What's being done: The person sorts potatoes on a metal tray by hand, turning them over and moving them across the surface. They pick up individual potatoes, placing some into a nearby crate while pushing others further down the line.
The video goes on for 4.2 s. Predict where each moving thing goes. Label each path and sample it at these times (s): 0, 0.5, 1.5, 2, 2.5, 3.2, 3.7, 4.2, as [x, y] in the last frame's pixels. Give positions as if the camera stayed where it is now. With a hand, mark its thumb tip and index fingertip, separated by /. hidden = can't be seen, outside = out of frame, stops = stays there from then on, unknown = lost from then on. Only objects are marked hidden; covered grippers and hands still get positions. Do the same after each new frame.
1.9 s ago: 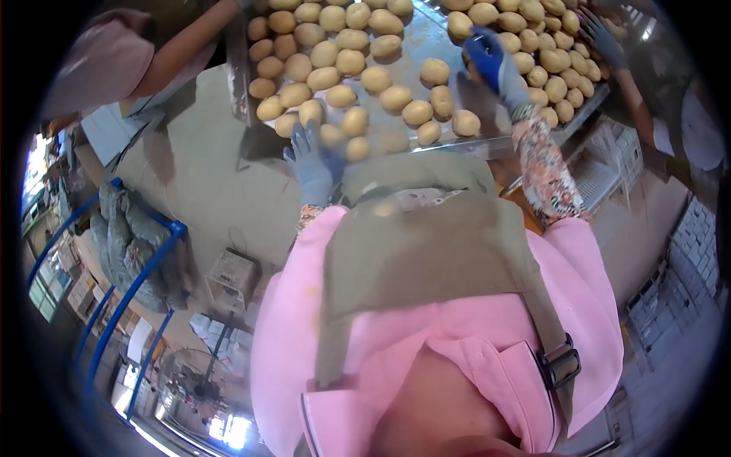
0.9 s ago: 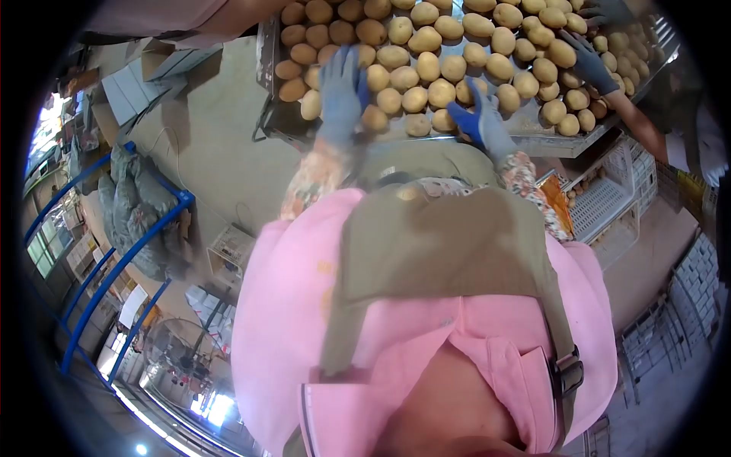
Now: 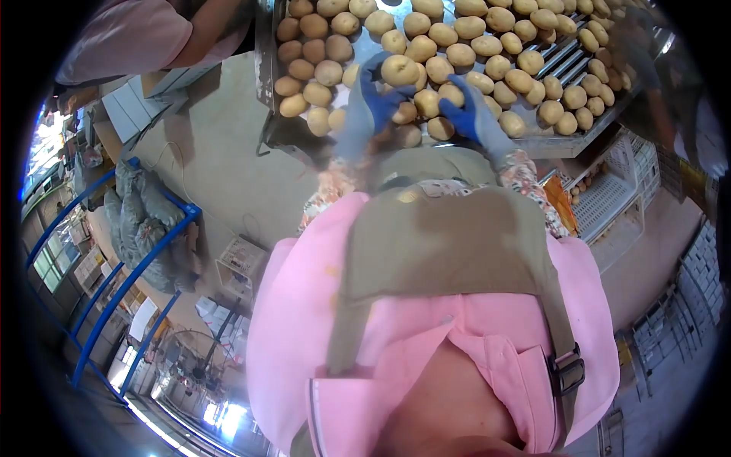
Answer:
round yellow potato: [400, 71] [450, 106] hidden hidden hidden hidden hidden hidden
yellow potato: hidden hidden [409, 119] [567, 213] hidden hidden hidden hidden
left hand: [416, 88]/[395, 59] [462, 123]/[437, 82] [413, 68]/[399, 40] [358, 123]/[350, 106] [405, 106]/[391, 86] [370, 129]/[357, 108] [333, 93]/[317, 77] [358, 73]/[352, 61]
right hand: [447, 97]/[453, 79] [432, 130]/[442, 79] [414, 121]/[423, 102] [561, 211]/[566, 210] [463, 127]/[455, 116] [410, 126]/[398, 116] [391, 79]/[388, 61] [446, 118]/[432, 96]

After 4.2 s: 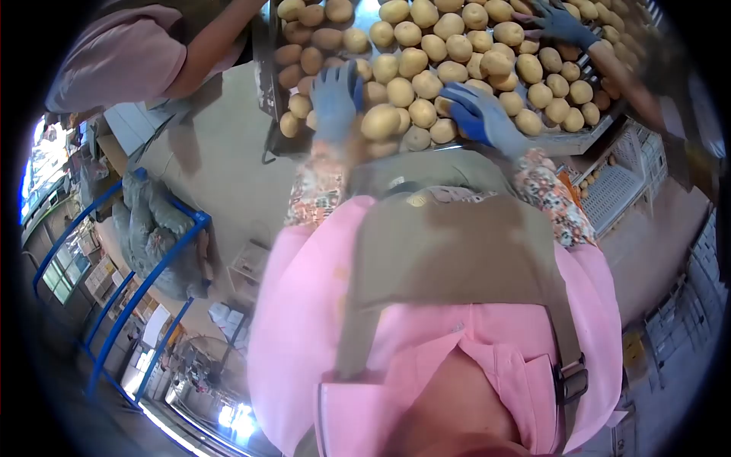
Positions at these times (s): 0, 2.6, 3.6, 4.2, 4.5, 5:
left hand: [360, 77]/[353, 65] [344, 141]/[326, 128] [359, 95]/[332, 76] [354, 142]/[316, 130] [392, 97]/[366, 72] [343, 150]/[310, 141]
right hand: [451, 120]/[436, 98] [441, 130]/[429, 122] [390, 145]/[372, 137] [446, 125]/[441, 106] [413, 117]/[402, 94] [478, 60]/[480, 45]

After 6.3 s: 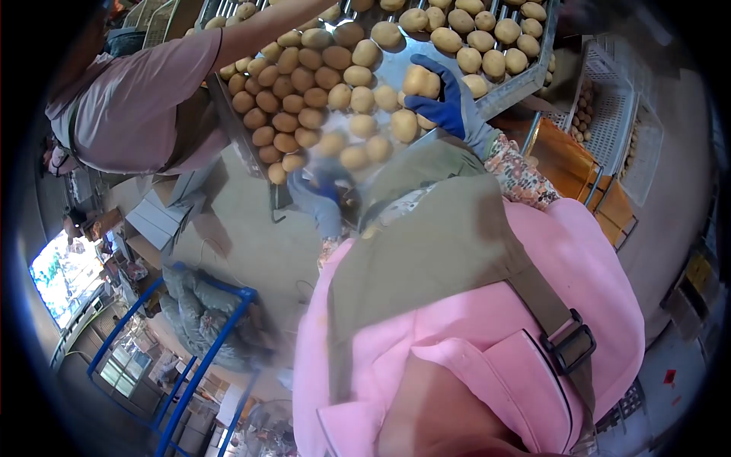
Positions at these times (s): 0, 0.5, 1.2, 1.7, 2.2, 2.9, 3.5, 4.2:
yellow potato: hidden [421, 81] [554, 149] hidden hidden hidden hidden hidden
left hand: [322, 167]/[304, 168] [324, 180]/[308, 174] [345, 122]/[328, 108] [327, 201]/[307, 196] [311, 109]/[286, 102] [340, 179]/[310, 168] [319, 124]/[294, 119] [370, 162]/[349, 142]
right hand: [408, 101]/[416, 62] [422, 95]/[424, 68] [540, 125]/[541, 120] [385, 129]/[371, 120] [353, 90]/[340, 85] [328, 153]/[312, 146] [383, 122]/[372, 97] [390, 117]/[374, 116]

